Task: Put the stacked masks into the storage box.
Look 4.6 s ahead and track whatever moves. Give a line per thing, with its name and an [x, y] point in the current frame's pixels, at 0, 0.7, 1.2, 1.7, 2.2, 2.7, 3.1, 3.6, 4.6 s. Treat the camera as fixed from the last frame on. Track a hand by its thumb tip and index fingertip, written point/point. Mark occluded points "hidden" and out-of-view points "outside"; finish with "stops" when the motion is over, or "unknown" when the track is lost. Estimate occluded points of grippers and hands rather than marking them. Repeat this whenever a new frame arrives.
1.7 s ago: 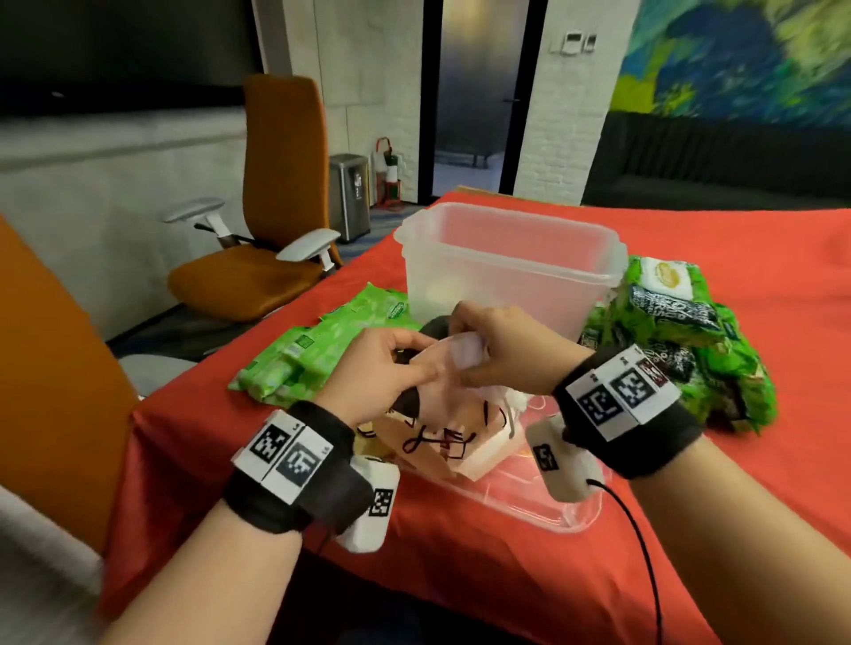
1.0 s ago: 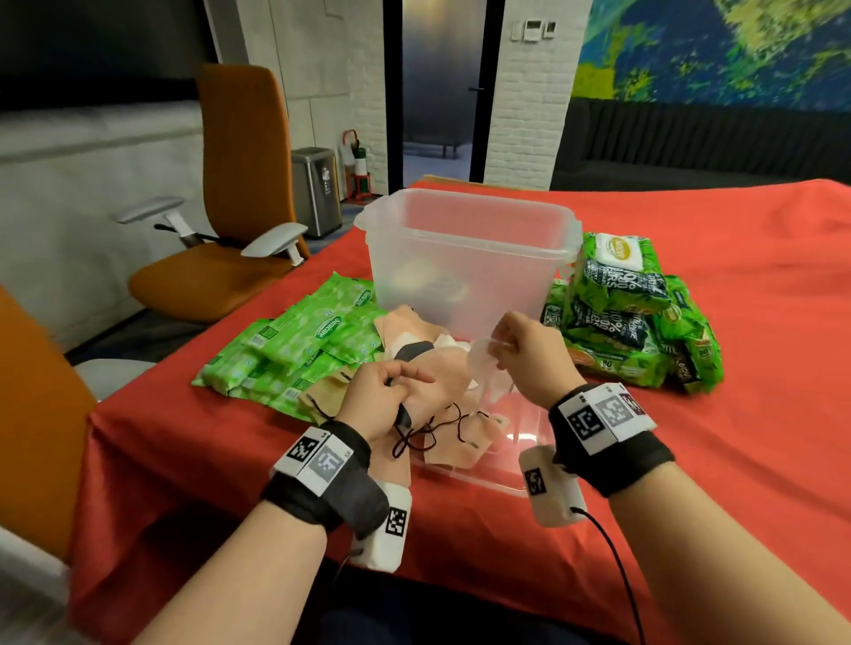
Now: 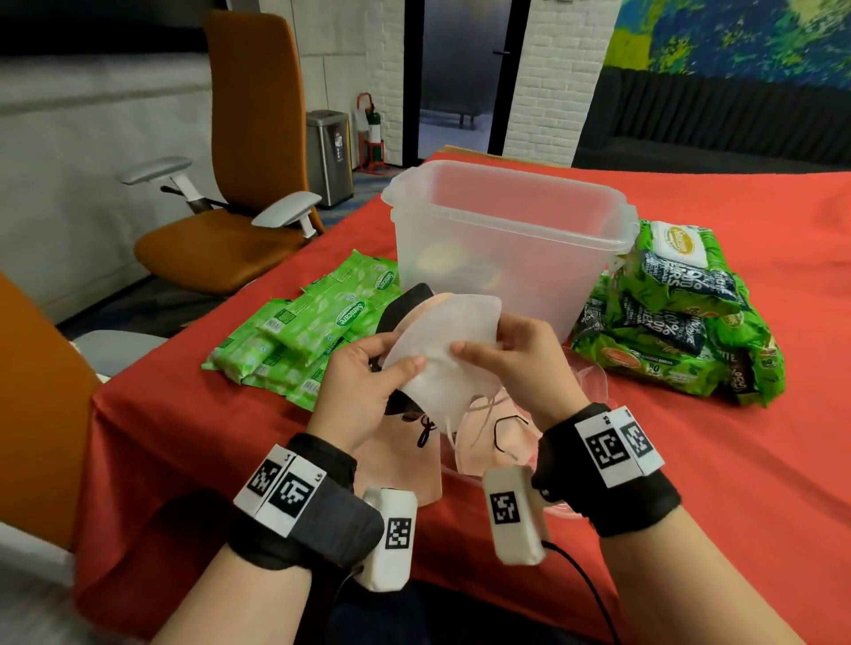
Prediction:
stack of face masks: [410, 332] [374, 341] [352, 356] [370, 380] [323, 391] [320, 390] [350, 397] [357, 392] [357, 405]
white face mask: [445, 352] [413, 362] [432, 323] [375, 373] [323, 387] [320, 386] [348, 394] hidden hidden
pink face mask: [402, 459] [402, 459] [402, 459] [402, 459] [396, 465] [413, 417] [407, 334] [364, 372] [364, 395]
left hand: [421, 358]/[421, 338] [396, 355]/[397, 339] [350, 327]/[366, 323] [372, 371]/[368, 338] [306, 384]/[320, 349] [308, 381]/[314, 351] [335, 347]/[356, 343] [351, 362]/[363, 369] [354, 395]/[365, 370]
right hand: [443, 341]/[455, 323] [427, 337]/[430, 329] [465, 292]/[460, 296] [370, 336]/[388, 311] [416, 487]/[396, 422] [415, 395]/[432, 408] [430, 326]/[426, 330] [394, 336]/[409, 329] [356, 380]/[384, 386]

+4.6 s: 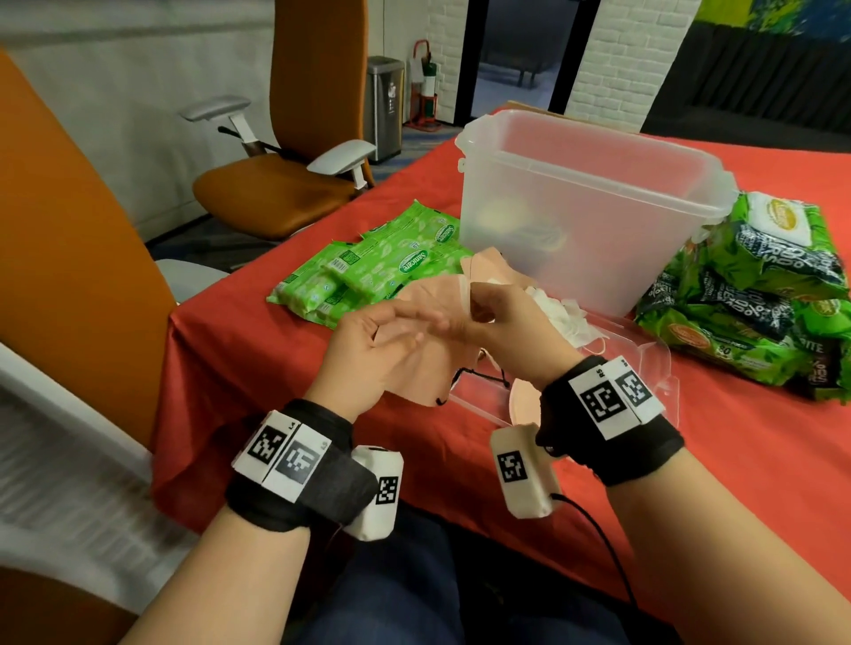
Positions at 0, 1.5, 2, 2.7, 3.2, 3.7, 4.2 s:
stack of face masks: [425, 346] [425, 347] [433, 358] [469, 353] [480, 378] [497, 362] [493, 367]
pink face mask: [428, 339] [425, 346] [435, 357] [477, 348] hidden hidden hidden
tan face mask with black loops: hidden [533, 378] [554, 314] [546, 295] [498, 340] [506, 355] [498, 364]
left hand: [423, 336]/[439, 312] [413, 338]/[426, 318] [424, 341]/[436, 323] [452, 344]/[463, 306] [475, 334]/[486, 332] [484, 328]/[491, 325] [490, 355]/[498, 317]
right hand: [426, 322]/[453, 331] [562, 385]/[569, 388] [552, 330]/[564, 314] [557, 307]/[578, 267] [569, 303]/[549, 292] [537, 343]/[559, 338] [519, 350]/[540, 302]

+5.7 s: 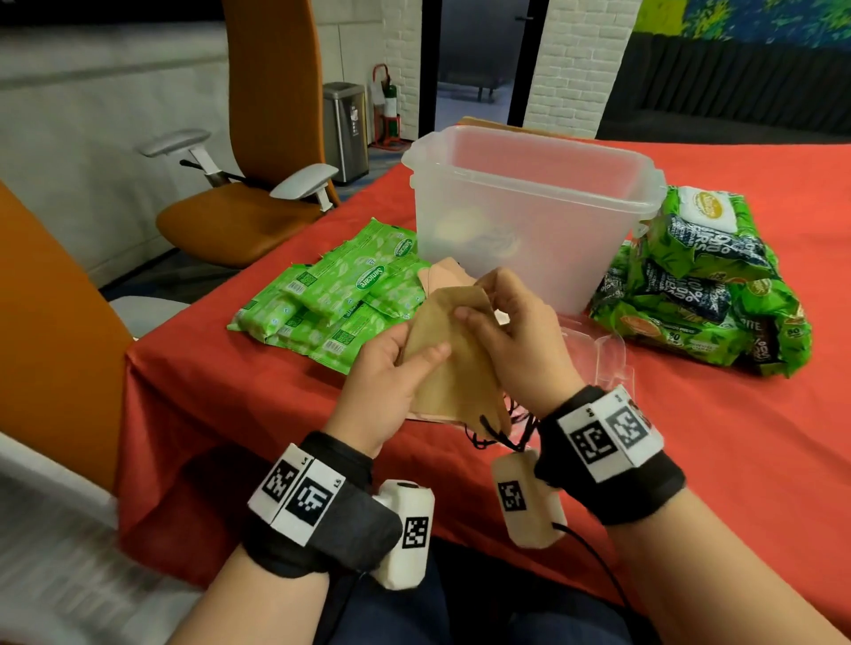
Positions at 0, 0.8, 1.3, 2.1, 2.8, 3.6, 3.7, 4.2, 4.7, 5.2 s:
stack of face masks: [452, 362] [407, 346] [407, 328] [404, 345] [379, 338] [376, 335] [379, 333] [415, 334] [420, 326] [415, 311]
tan face mask with black loops: [455, 359] [408, 342] [409, 325] [406, 342] [379, 335] [376, 333] [379, 330] [396, 299] [409, 276] [388, 262]
pink face mask with black loops: [445, 277] [445, 277] hidden hidden [437, 279] [461, 217] [461, 227] [454, 337] [457, 333] [527, 253]
left hand: [449, 342]/[454, 328] [404, 332]/[392, 319] [376, 319]/[361, 288] [389, 351]/[409, 320] [370, 330]/[372, 308] [363, 318]/[372, 303] [359, 290]/[380, 302] [432, 330]/[413, 276] [402, 306]/[420, 292] [406, 295]/[415, 271]
right hand: [453, 308]/[468, 309] [429, 361]/[438, 313] [411, 304]/[423, 285] [428, 357]/[413, 291] [457, 275]/[425, 248] [470, 185]/[481, 185] [453, 201]/[469, 185] [437, 316]/[427, 276] [472, 303]/[488, 297] [535, 216]/[555, 213]

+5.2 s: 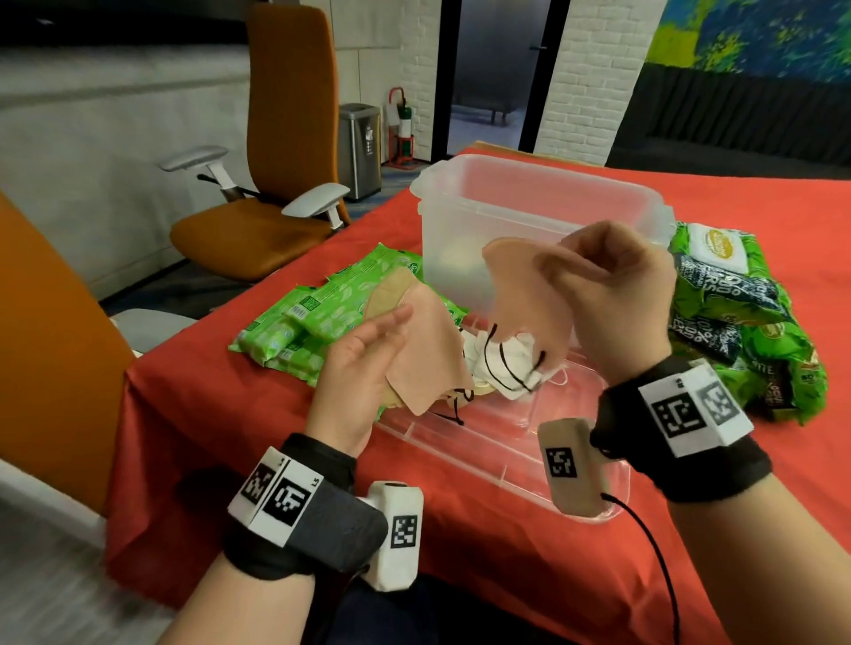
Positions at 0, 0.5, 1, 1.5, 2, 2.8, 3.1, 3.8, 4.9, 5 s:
stack of face masks: [415, 346] [429, 360] [416, 367] [430, 376] [456, 374] [452, 358] [444, 377] [392, 396] [402, 386] [418, 382]
tan face mask with black loops: [390, 295] [411, 309] [416, 364] hidden hidden hidden hidden hidden hidden hidden
pink face mask with black loops: [529, 295] [448, 362] [494, 319] [433, 362] [461, 363] [455, 353] [446, 373] [392, 392] [402, 382] [417, 378]
crumpled white face masks: [503, 362] [503, 362] [503, 362] [503, 362] [503, 362] [503, 362] [503, 362] [503, 362] [492, 283] [483, 290]
left hand: [406, 329]/[416, 305] [429, 362]/[435, 325] [413, 340]/[416, 318] [415, 353]/[438, 347] [461, 367]/[448, 311] [415, 345]/[412, 313] [440, 387]/[424, 320] [379, 395]/[388, 369] [394, 377]/[401, 354] [423, 361]/[420, 351]
right hand: [540, 256]/[559, 256] [452, 336]/[440, 300] [508, 303]/[530, 303] [463, 352]/[438, 331] [462, 329]/[454, 320] [463, 348]/[497, 285] [452, 382]/[465, 287] [493, 330]/[490, 314] [491, 285]/[500, 295] [476, 294]/[479, 306]

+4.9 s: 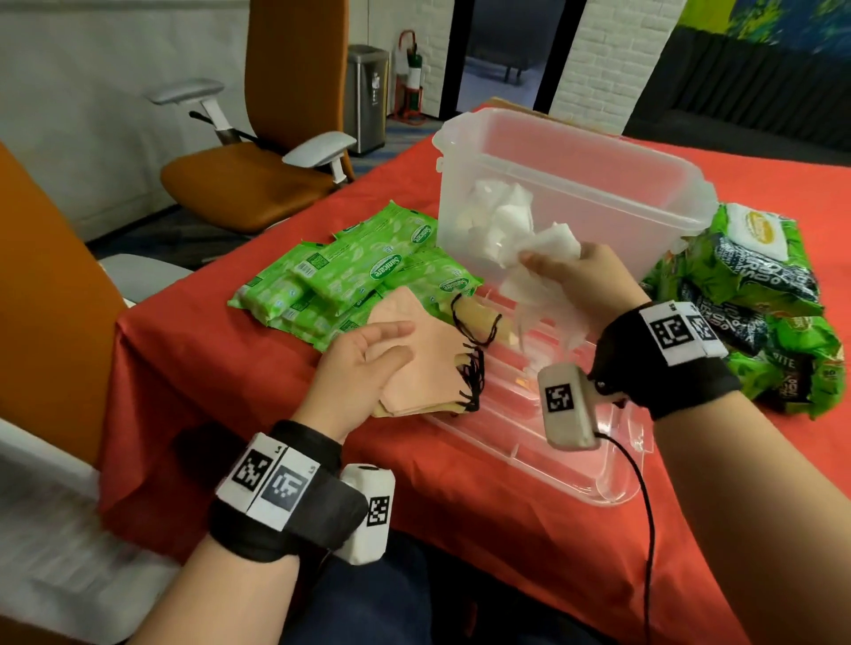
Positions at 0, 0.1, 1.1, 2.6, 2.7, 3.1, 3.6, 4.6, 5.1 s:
stack of face masks: [419, 356] [436, 353] [464, 364] [439, 357] [433, 357] [431, 357] [447, 363] stops
pink face mask with black loops: [419, 352] [436, 349] hidden hidden hidden hidden hidden hidden hidden
crumpled white face masks: [519, 253] [512, 259] [496, 301] [473, 303] [473, 300] [492, 304] [479, 320] [484, 325] [471, 325]
left hand: [410, 347]/[419, 323] [444, 333]/[440, 321] [457, 328]/[471, 278] [451, 320]/[449, 297] [444, 317]/[443, 297] [450, 311]/[441, 296] [465, 332]/[456, 306] [455, 340]/[456, 309] [441, 298]/[462, 305]
right hand: [521, 255]/[528, 266] [507, 263]/[507, 277] [512, 251]/[483, 263] [508, 304]/[506, 299] [538, 297]/[535, 291] [549, 296]/[552, 269] [494, 307]/[484, 293] [523, 296]/[503, 295] [517, 351]/[475, 344]

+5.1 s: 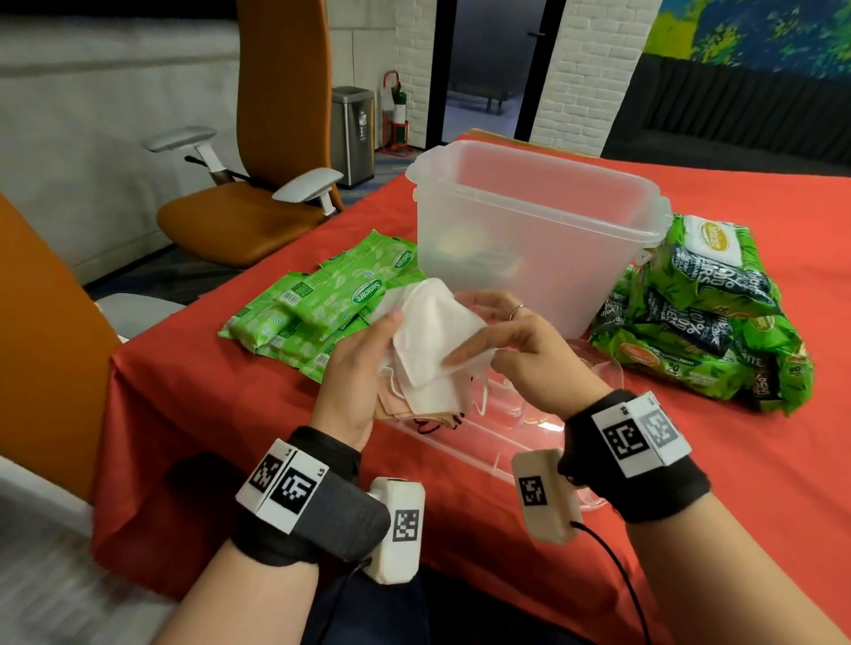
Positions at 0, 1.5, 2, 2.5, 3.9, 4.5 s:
stack of face masks: [425, 379] [457, 400] [459, 399] [453, 401] [421, 392] [428, 395]
crumpled white face masks: [433, 339] [466, 387] [466, 394] [466, 409] [448, 386] [473, 365]
left hand: [411, 317]/[432, 323] [447, 385]/[452, 368] [459, 398]/[458, 370] [466, 409]/[458, 344] [426, 376]/[410, 321] [432, 369]/[426, 345]
right hand: [486, 363]/[443, 358] [468, 372]/[484, 353] [475, 377]/[507, 379] [454, 397]/[479, 350] [454, 384]/[458, 380] [496, 347]/[499, 349]

